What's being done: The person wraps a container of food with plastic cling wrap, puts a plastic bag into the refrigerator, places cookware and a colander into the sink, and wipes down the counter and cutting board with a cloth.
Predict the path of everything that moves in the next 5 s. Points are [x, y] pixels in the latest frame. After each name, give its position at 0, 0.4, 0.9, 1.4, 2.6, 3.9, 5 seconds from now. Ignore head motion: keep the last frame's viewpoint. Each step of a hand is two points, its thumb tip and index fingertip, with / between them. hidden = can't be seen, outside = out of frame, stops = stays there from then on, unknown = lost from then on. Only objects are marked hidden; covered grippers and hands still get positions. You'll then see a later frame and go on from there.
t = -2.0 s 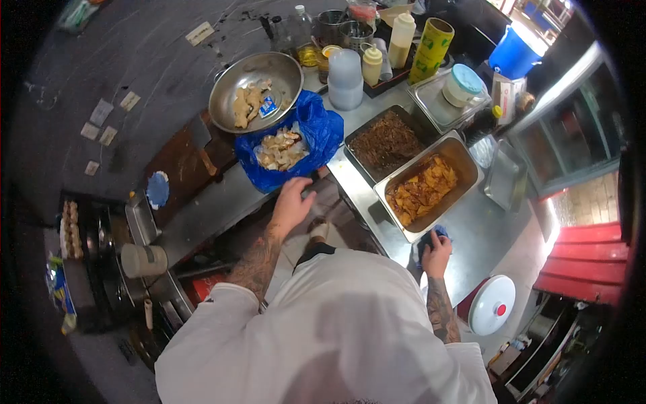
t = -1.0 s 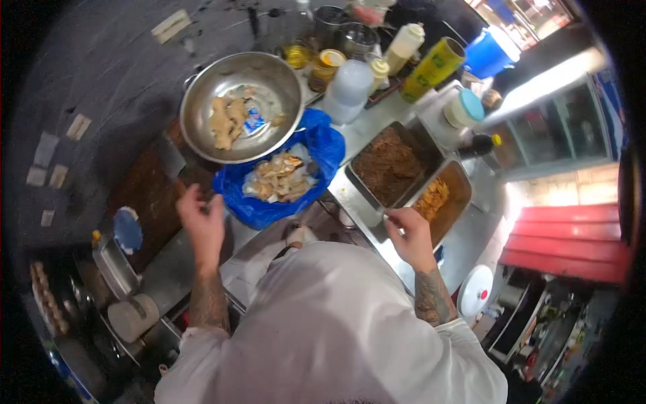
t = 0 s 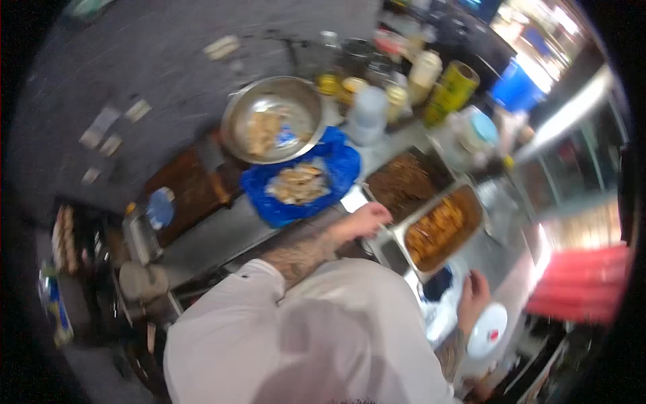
steel pan of shredded brown meat: [404, 182] [404, 182] [404, 182] [404, 185] [427, 211] stops
long steel pan of orange meat: [439, 230] [439, 230] [439, 230] [453, 244] [484, 263] stops
rectangular steel pan lid: [459, 142] [459, 142] [459, 142] [459, 142] [462, 141] [475, 140] [467, 141]
left hand: [391, 218]/[391, 219] [354, 226]/[354, 225] [380, 208]/[379, 203] [390, 163]/[390, 153] [456, 178]/[462, 171] [467, 157]/[470, 155] [492, 144]/[497, 114]
right hand: [468, 278]/[472, 270] [473, 271]/[474, 263] [470, 258]/[473, 252] [464, 270]/[470, 267] [484, 340]/[487, 339] [456, 344]/[460, 343] [457, 347]/[461, 346]

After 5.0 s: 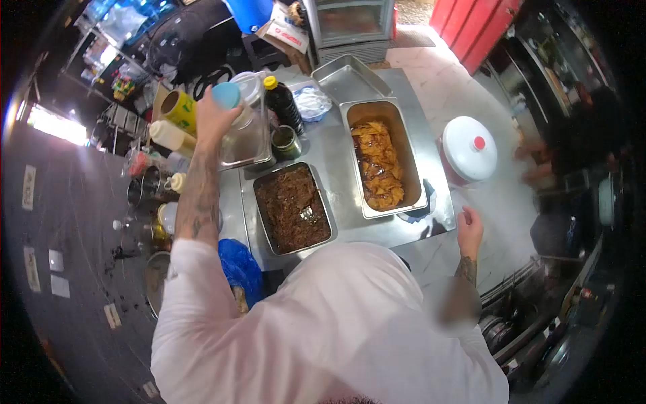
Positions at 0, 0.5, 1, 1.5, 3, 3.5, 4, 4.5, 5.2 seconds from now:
steel pan of shredded brown meat: [293, 207] [293, 207] [293, 207] [293, 207] [293, 207] [293, 207] [289, 211] [294, 229] [291, 235]
yellow cling wrap roll: [182, 111] [182, 111] [189, 115] [145, 115] [294, 264] [228, 236] [209, 212] [237, 207] [208, 244]
plastic tub with light blue lid: [228, 99] [325, 132] stops
left hand: [244, 106]/[217, 85] [336, 149]/[314, 117] [197, 105]/[170, 102] [140, 132]/[128, 140] [226, 286]/[219, 267] [167, 290]/[159, 276] [153, 253]/[149, 241] [187, 234]/[182, 223] [175, 274]/[164, 261]
right hand: [464, 215]/[466, 208] [463, 226]/[465, 221] [465, 237]/[467, 233] [470, 191]/[471, 181] [356, 282]/[346, 267] [330, 214]/[335, 195] [330, 232]/[328, 213] [333, 249]/[336, 229] [217, 228]/[205, 218]

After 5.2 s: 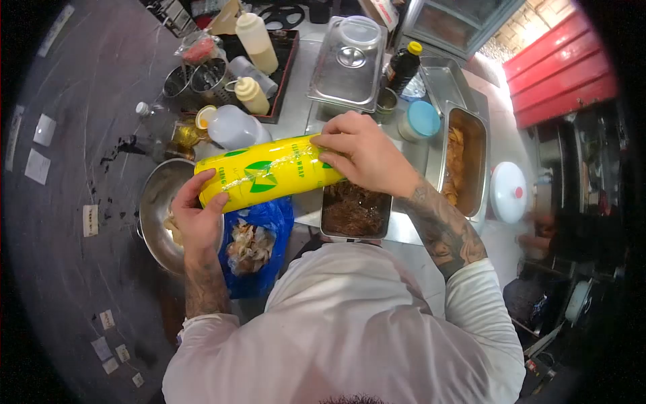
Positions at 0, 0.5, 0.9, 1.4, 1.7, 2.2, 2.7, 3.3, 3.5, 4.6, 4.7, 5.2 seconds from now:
yellow cling wrap roll: [273, 171] [262, 186] [306, 156] [347, 130] [366, 137] [358, 132] stops
left hand: [227, 195]/[212, 171] [220, 203]/[210, 182] [257, 166]/[255, 145] [316, 123]/[310, 119] [332, 132]/[329, 129] [328, 127]/[325, 125] [327, 127]/[323, 125] [324, 123]/[320, 122] [325, 121]/[322, 119] [324, 120]/[320, 118] [325, 121]/[321, 119] [323, 111]/[318, 110]
right hand: [332, 158]/[323, 140] [305, 164]/[304, 157] [327, 141]/[322, 131] [380, 127]/[372, 119] [395, 132]/[388, 128] [384, 130]/[375, 124] [395, 135]/[394, 126] [389, 125]/[389, 121] [395, 124]/[393, 118] [401, 142]/[403, 132] [404, 146]/[405, 135] [406, 128]/[413, 124]

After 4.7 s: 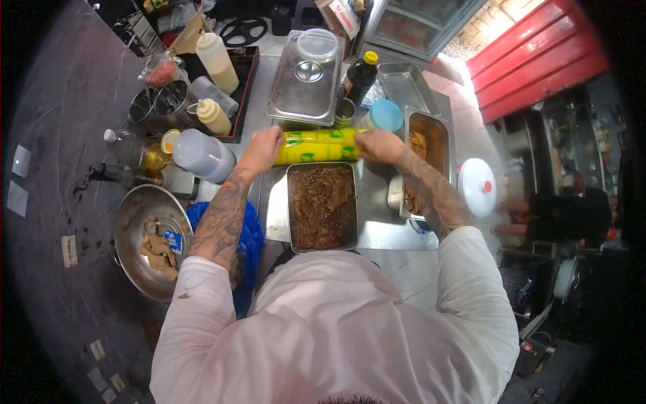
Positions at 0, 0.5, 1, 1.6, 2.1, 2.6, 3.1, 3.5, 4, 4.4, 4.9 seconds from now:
left hand: [284, 138]/[281, 137] [281, 130]/[277, 128] [273, 121]/[270, 120] [274, 106]/[269, 105] [273, 93]/[269, 90] [272, 88]/[268, 86] [270, 77]/[265, 74] [270, 71]/[265, 67] [272, 99]/[266, 95] [290, 255]/[293, 244] [288, 261]/[291, 255]
right hand: [365, 155]/[365, 145] [365, 139]/[372, 133] [372, 134]/[379, 131] [382, 122]/[400, 119] [390, 117]/[410, 113] [393, 113]/[410, 107] [400, 106]/[414, 96] [404, 100]/[426, 92] [404, 119]/[414, 108] [382, 249]/[380, 242] [372, 256]/[372, 253]

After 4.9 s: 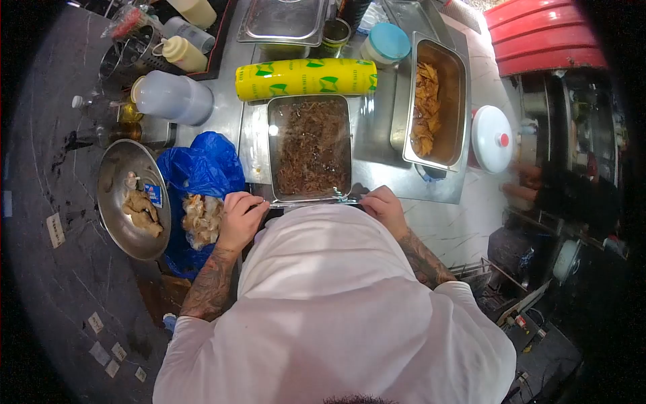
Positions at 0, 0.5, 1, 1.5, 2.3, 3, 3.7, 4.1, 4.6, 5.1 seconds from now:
steel pan of shredded brown meat: [310, 147] [310, 147] [310, 149] [311, 148] [313, 140] [312, 142] [316, 151] [317, 156] [312, 165] [315, 160]
yellow cling wrap roll: [306, 79] [307, 80] [305, 78] [305, 78] [305, 78] [323, 75] [323, 77] [306, 78] [297, 80] [297, 80]
left hand: [266, 210]/[269, 203] [265, 212]/[269, 208] [270, 186]/[275, 186] [271, 132]/[284, 137] [262, 126]/[284, 126] [317, 75]/[313, 81] [316, 93]/[322, 91] [300, 98]/[301, 97] [294, 105]/[305, 96] [284, 107]/[287, 98]
right hand: [368, 205]/[367, 201] [363, 207]/[364, 204] [360, 185]/[354, 185] [358, 137]/[350, 135] [361, 134]/[355, 122] [354, 144]/[350, 129] [355, 157]/[354, 138] [355, 160]/[352, 142] [351, 166]/[346, 147] [357, 162]/[354, 142]

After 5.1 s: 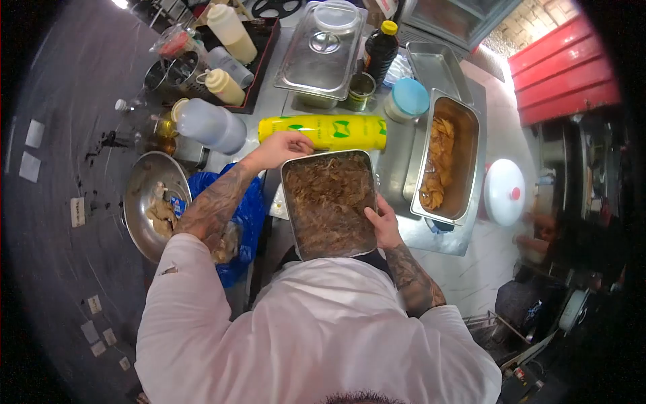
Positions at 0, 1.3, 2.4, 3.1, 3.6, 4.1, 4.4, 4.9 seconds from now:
steel pan of shredded brown meat: [330, 204] [331, 204] [328, 198] [314, 193] [317, 196] [317, 191] [320, 190] [330, 186]
left hand: [308, 152]/[312, 144] [292, 164]/[299, 148] unknown
right hand: [368, 210]/[367, 191] [369, 208]/[368, 188] [369, 202]/[368, 179] [355, 199]/[355, 175] [361, 200]/[363, 177] [363, 199]/[365, 174] [365, 202]/[371, 174] [387, 207]/[391, 172]

